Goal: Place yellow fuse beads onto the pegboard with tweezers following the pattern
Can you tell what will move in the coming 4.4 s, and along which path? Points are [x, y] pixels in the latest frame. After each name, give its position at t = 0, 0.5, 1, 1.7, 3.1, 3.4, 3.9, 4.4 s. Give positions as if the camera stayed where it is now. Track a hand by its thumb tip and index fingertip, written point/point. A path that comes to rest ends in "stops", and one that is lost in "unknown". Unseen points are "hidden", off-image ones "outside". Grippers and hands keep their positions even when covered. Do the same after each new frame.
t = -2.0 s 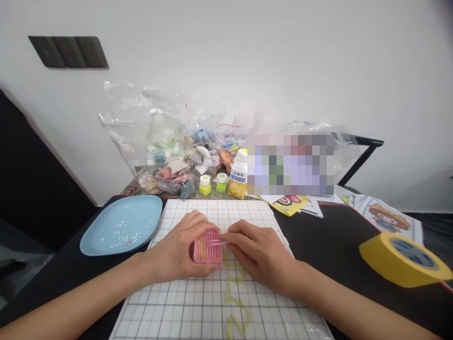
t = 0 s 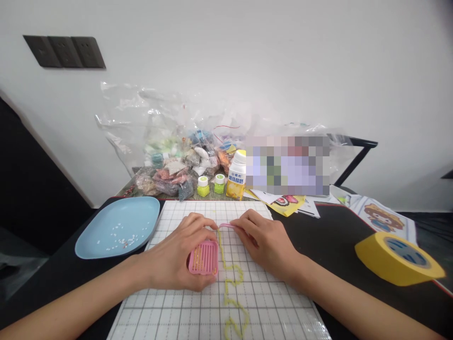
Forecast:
pink tweezers: [233, 226] [233, 225] [228, 235] [220, 246] [233, 224] [233, 224] [233, 224] [221, 245]
left hand: [212, 283]/[218, 252] [213, 282]/[219, 251] [214, 271]/[218, 243] [215, 268]/[218, 243] [213, 281]/[219, 248] [213, 282]/[219, 250] [214, 281]/[218, 250] [215, 266]/[218, 243]
right hand: [237, 227]/[231, 224] [238, 227]/[231, 223] [236, 238]/[228, 233] [227, 250]/[215, 245] [238, 227]/[232, 225] [237, 227]/[231, 225] [238, 226]/[231, 223] [229, 247]/[217, 244]

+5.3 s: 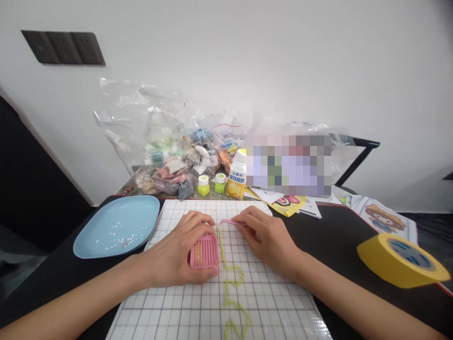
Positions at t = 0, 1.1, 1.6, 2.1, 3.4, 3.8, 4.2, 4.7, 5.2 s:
pink tweezers: [234, 222] [234, 224] [222, 244] [219, 252] [233, 223] [233, 223] [234, 221] [219, 252] [219, 255]
right hand: [240, 223]/[233, 222] [239, 226]/[232, 223] [229, 247]/[219, 242] [227, 255]/[215, 251] [237, 225]/[231, 223] [238, 225]/[232, 223] [240, 223]/[234, 220] [226, 255]/[216, 252] [225, 256]/[218, 255]

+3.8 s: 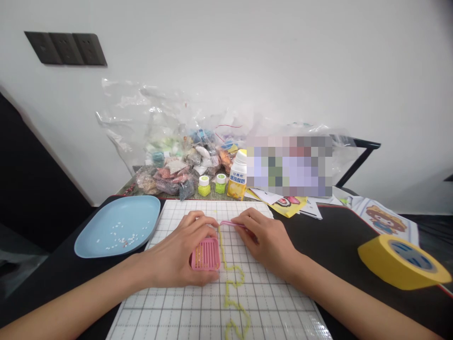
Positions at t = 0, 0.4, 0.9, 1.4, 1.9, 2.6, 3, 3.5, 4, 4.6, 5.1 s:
pink ridged bead tray: [206, 254] [206, 254] [205, 254] [205, 254] [205, 254] [206, 254] [206, 254] [203, 245] [204, 245] [204, 248] [206, 253]
pink tweezers: [234, 224] [234, 221] [220, 252] [220, 255] [235, 221] [234, 222] [235, 222] [228, 236] [221, 247] [233, 218] [232, 220]
left hand: [217, 280]/[219, 247] [217, 281]/[219, 246] [215, 276]/[219, 244] [215, 277]/[218, 245] [217, 280]/[217, 246] [217, 280]/[219, 246] [217, 279]/[219, 246] [214, 260]/[214, 237] [212, 260]/[214, 238] [211, 264]/[215, 239] [211, 271]/[216, 239]
right hand: [238, 226]/[232, 224] [240, 223]/[234, 220] [227, 255]/[216, 253] [225, 256]/[218, 255] [238, 221]/[235, 222] [236, 222]/[232, 222] [236, 221]/[233, 222] [232, 238]/[225, 234] [227, 248]/[219, 244] [236, 219]/[233, 220] [236, 220]/[233, 223]

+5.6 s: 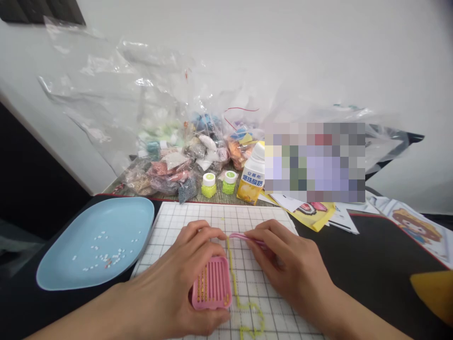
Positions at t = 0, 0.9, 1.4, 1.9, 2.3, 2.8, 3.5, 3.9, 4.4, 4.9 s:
pink ridged bead tray: [212, 283] [211, 280] [211, 279] [211, 279] [211, 281] [212, 282] [213, 283] [212, 282] [212, 281] [209, 272]
pink tweezers: [247, 238] [240, 272] [235, 287] [236, 289] [249, 233] [248, 234] [247, 235] [247, 236] [248, 242] [244, 271]
left hand: [217, 312]/[226, 268] [223, 307]/[228, 268] [223, 303]/[228, 269] [224, 304]/[228, 270] [222, 311]/[229, 271] [225, 319]/[227, 272] [224, 320]/[225, 272] [225, 319]/[226, 273] [225, 313]/[229, 267] [220, 288]/[223, 264]
right hand: [252, 241]/[247, 240] [251, 276]/[240, 269] [245, 292]/[233, 284] [246, 293]/[233, 285] [251, 235]/[247, 234] [250, 236]/[246, 236] [250, 237]/[245, 235] [249, 238]/[244, 235] [253, 247]/[247, 242] [247, 277]/[240, 269]

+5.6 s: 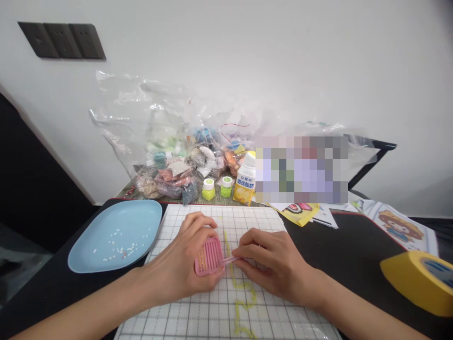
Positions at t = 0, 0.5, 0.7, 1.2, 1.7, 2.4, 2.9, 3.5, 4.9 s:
pink tweezers: [235, 258] [236, 256] [236, 256] [239, 243] [243, 227] [241, 228] [242, 226] [232, 261] [242, 225]
left hand: [218, 270]/[222, 248] [219, 272]/[221, 250] [218, 272]/[221, 249] [219, 274]/[220, 250] [222, 281]/[224, 254] [224, 288]/[225, 256] [226, 289]/[227, 256] [220, 277]/[223, 251] [226, 285]/[225, 253]
right hand: [238, 260]/[234, 258] [238, 259]/[233, 255] [238, 259]/[234, 255] [240, 243]/[239, 243] [240, 225]/[239, 229] [238, 226]/[239, 229] [241, 226]/[241, 226] [238, 263]/[225, 259] [244, 227]/[239, 227]

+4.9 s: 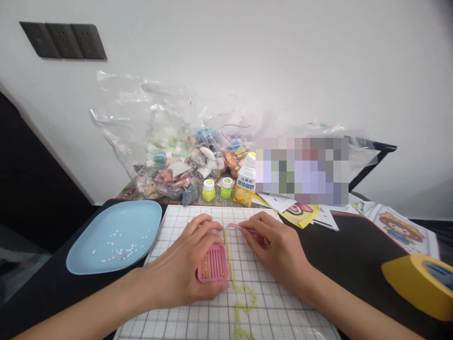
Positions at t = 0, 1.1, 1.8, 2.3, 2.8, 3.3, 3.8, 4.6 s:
pink tweezers: [242, 227] [243, 225] [242, 227] [235, 261] [235, 262] [238, 248] [242, 225] [241, 226]
left hand: [226, 287]/[225, 255] [227, 292]/[224, 255] [226, 288]/[225, 253] [221, 277]/[223, 254] [217, 276]/[222, 253] [219, 279]/[223, 253] [221, 287]/[224, 257] [223, 291]/[224, 257]
right hand: [244, 228]/[239, 228] [244, 228]/[240, 227] [246, 231]/[240, 228] [237, 264]/[234, 260] [237, 264]/[234, 260] [239, 249]/[236, 247] [241, 223]/[242, 229] [239, 225]/[239, 227]

